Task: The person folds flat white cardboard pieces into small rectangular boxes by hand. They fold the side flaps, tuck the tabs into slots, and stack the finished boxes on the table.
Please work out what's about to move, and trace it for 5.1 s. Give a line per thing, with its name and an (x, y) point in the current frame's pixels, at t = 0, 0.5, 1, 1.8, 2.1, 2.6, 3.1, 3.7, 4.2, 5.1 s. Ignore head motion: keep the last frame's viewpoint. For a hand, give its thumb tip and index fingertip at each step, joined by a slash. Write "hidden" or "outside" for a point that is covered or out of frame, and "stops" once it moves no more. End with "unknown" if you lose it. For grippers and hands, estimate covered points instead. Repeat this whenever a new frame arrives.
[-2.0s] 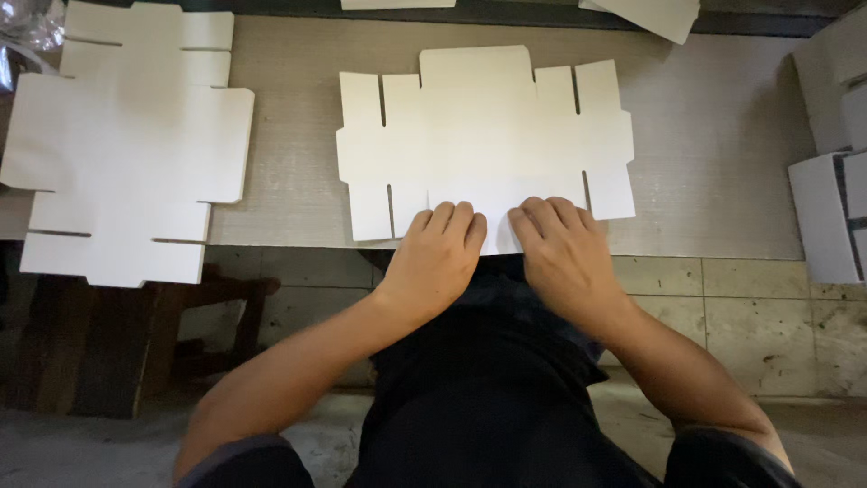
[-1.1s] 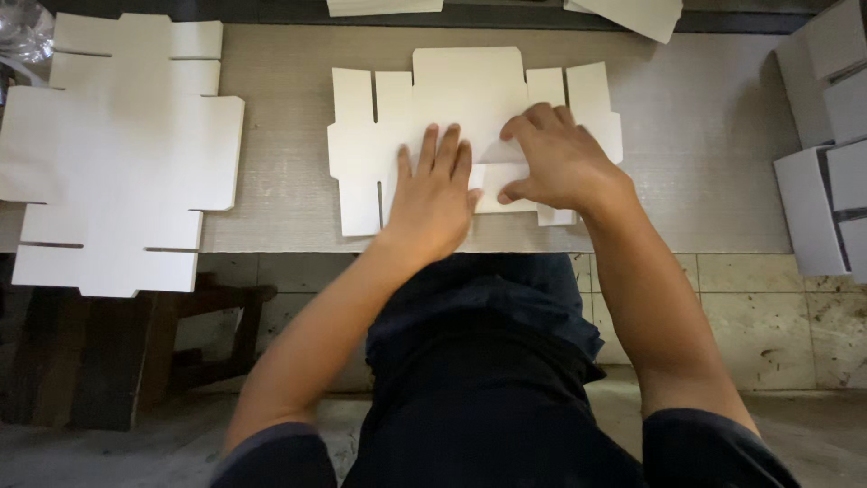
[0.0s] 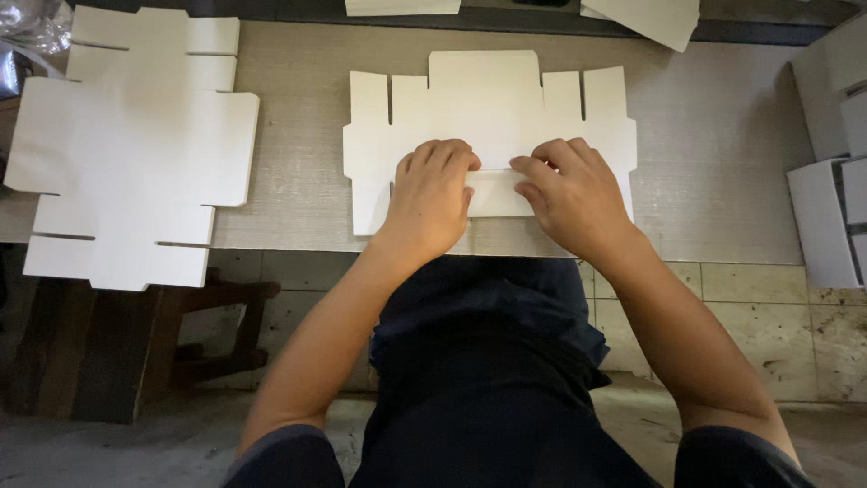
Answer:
white die-cut cardboard box blank: (488, 146) (489, 144) (489, 145) (491, 146) (489, 149) (489, 145) (487, 145) (489, 147) (502, 175) (511, 135)
left hand: (465, 191)/(474, 168) (460, 193)/(474, 169) (456, 158)/(471, 168) (466, 193)/(469, 190) (467, 173)/(462, 182) (449, 172)/(471, 162) (465, 170)/(471, 176) (483, 204)/(480, 168) (489, 260)/(509, 257) (513, 237)/(493, 222)
right hand: (523, 185)/(519, 165) (529, 191)/(520, 170) (525, 175)/(519, 168) (504, 199)/(508, 201) (524, 203)/(507, 183) (529, 179)/(515, 162) (522, 181)/(517, 175) (532, 194)/(529, 180) (621, 211)/(616, 196) (529, 253)/(529, 231)

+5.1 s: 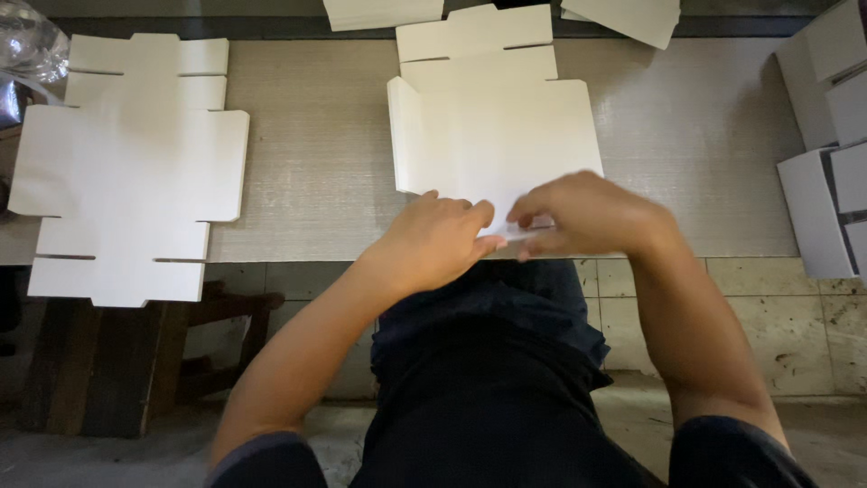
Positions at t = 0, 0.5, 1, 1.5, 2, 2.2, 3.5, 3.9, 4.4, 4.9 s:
white die-cut cardboard box blank: (494, 140) (493, 139) (493, 138) (493, 137) (493, 137) (495, 135) (494, 135) (497, 137) (550, 175) (507, 179)
left hand: (500, 240)/(481, 226) (497, 204)/(484, 217) (496, 209)/(481, 216) (471, 194)/(478, 184) (469, 197)/(482, 188) (478, 201)/(481, 204) (478, 200)/(486, 198) (482, 215)/(492, 206) (501, 277)/(508, 277) (363, 191)/(385, 181)
right hand: (518, 255)/(518, 234) (518, 232)/(522, 215) (512, 217)/(524, 211) (512, 198)/(507, 185) (510, 197)/(511, 193) (509, 205)/(514, 206) (511, 193)/(519, 201) (528, 218)/(517, 210) (608, 199)/(595, 188) (550, 304)/(524, 236)

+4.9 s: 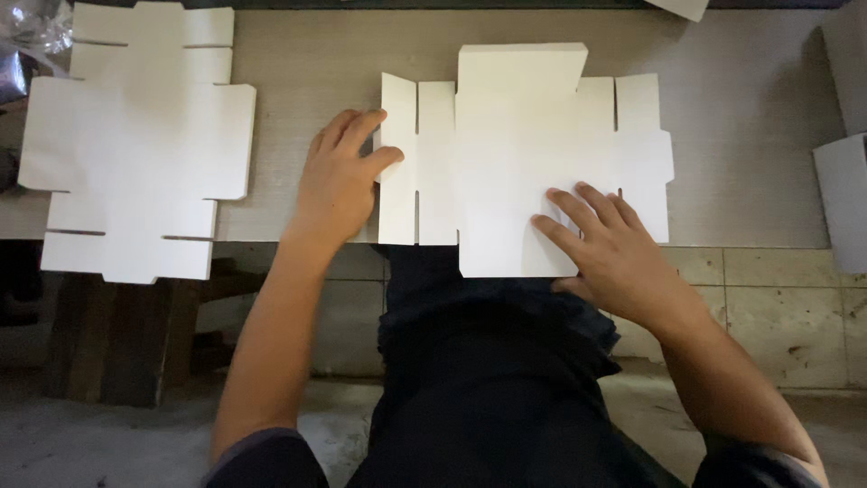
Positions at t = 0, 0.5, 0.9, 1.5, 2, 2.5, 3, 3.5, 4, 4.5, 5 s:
white die-cut cardboard box blank: (522, 160) (516, 174) stops
left hand: (372, 171)/(394, 161) (436, 242)/(436, 199) (381, 233)/(375, 197) (428, 243)/(445, 211) (429, 213)/(429, 216) (430, 268)/(439, 214) (386, 236)/(402, 223) (388, 192)/(400, 181) (432, 296)/(437, 228) (453, 294)/(442, 234) (456, 226)/(462, 222)
right hand: (562, 291)/(537, 221) (558, 333)/(551, 226) (641, 267)/(646, 223) (606, 249)/(589, 214) (598, 208)/(590, 208) (599, 279)/(594, 207) (651, 244)/(622, 209) (636, 196)/(618, 184) (595, 309)/(604, 206) (574, 261)/(561, 228) (567, 236)/(561, 219)

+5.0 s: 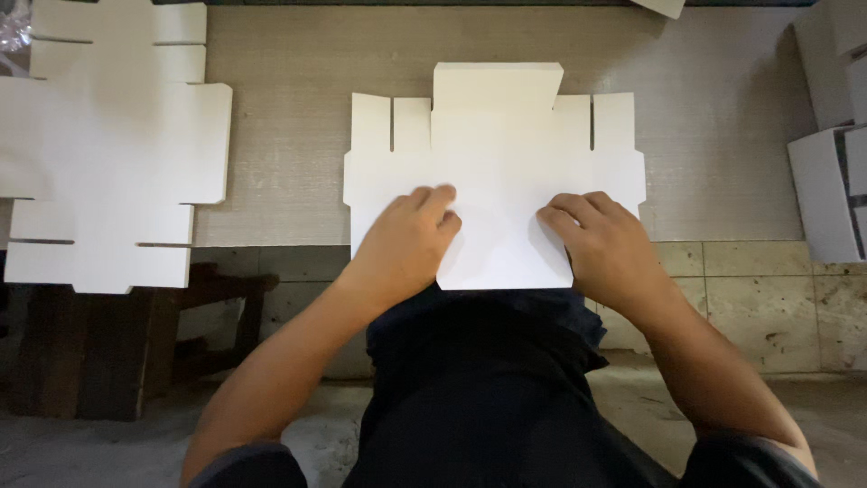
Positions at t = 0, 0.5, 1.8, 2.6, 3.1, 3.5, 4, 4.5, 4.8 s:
white die-cut cardboard box blank: (497, 176) (493, 167) (493, 153) stops
left hand: (441, 227)/(447, 223) (448, 203)/(447, 154) (479, 227)/(479, 221) (476, 222)/(449, 127) (470, 225)/(498, 177) (469, 206)/(482, 185) (465, 202)/(475, 183) (467, 171)/(469, 177) (475, 182)/(474, 190)
right hand: (552, 234)/(546, 217) (549, 194)/(571, 202) (539, 224)/(529, 218) (528, 216)/(537, 151) (532, 216)/(535, 160) (534, 214)/(536, 165) (530, 194)/(529, 182) (527, 190)/(524, 180) (525, 187)/(522, 185)

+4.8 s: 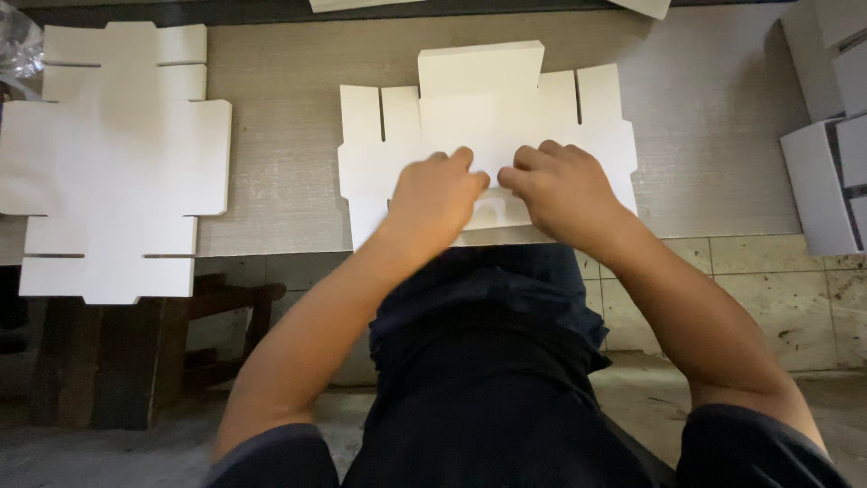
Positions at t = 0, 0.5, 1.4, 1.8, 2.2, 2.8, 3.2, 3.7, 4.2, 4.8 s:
white die-cut cardboard box blank: (485, 157) (487, 155) (484, 157) (484, 157) (484, 159) (481, 161) (499, 175) (485, 158) (474, 158) (468, 149)
left hand: (468, 186)/(468, 194) (471, 209)/(465, 207) (446, 179)/(462, 178) (456, 177)/(462, 184) (464, 214)/(463, 216) (484, 233)/(476, 196) (480, 287)/(508, 220) (401, 175)/(419, 185) (437, 298)/(439, 283) (496, 247)/(487, 208)
right hand: (518, 189)/(516, 187) (514, 216)/(504, 199) (520, 189)/(503, 177) (519, 188)/(511, 182) (516, 213)/(517, 213) (646, 151)/(653, 133) (642, 193)/(642, 181) (577, 288)/(554, 241) (550, 274)/(518, 254) (530, 236)/(515, 222)

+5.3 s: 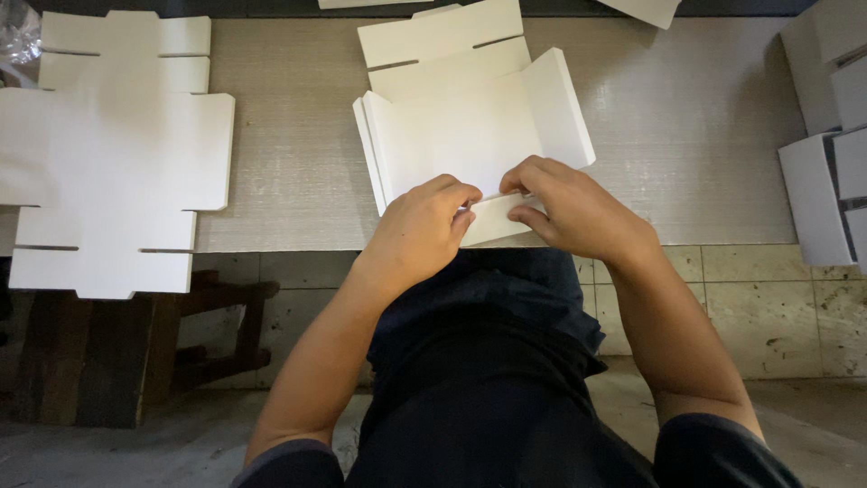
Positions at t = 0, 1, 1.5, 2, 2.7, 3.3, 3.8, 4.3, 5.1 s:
white die-cut cardboard box blank: (467, 141) (471, 139) (471, 141) (473, 140) (476, 143) (468, 151) (469, 154) (494, 135) (476, 198)
white die-cut cardboard box blank: hidden hidden hidden hidden hidden hidden (457, 273) (418, 218) (134, 205)
left hand: (471, 213)/(477, 199) (470, 223)/(472, 211) (463, 206)/(467, 196) (461, 206)/(467, 201) (406, 204)/(404, 179) (467, 317)/(460, 287) (485, 287)/(477, 264) (432, 292)/(432, 263) (330, 277)/(363, 273)
right hand: (508, 216)/(507, 190) (504, 230)/(505, 220) (536, 190)/(524, 185) (509, 200)/(506, 195) (517, 233)/(521, 216) (517, 255)/(507, 259) (497, 279)/(501, 269) (554, 252)/(574, 226) (636, 225)/(602, 238)

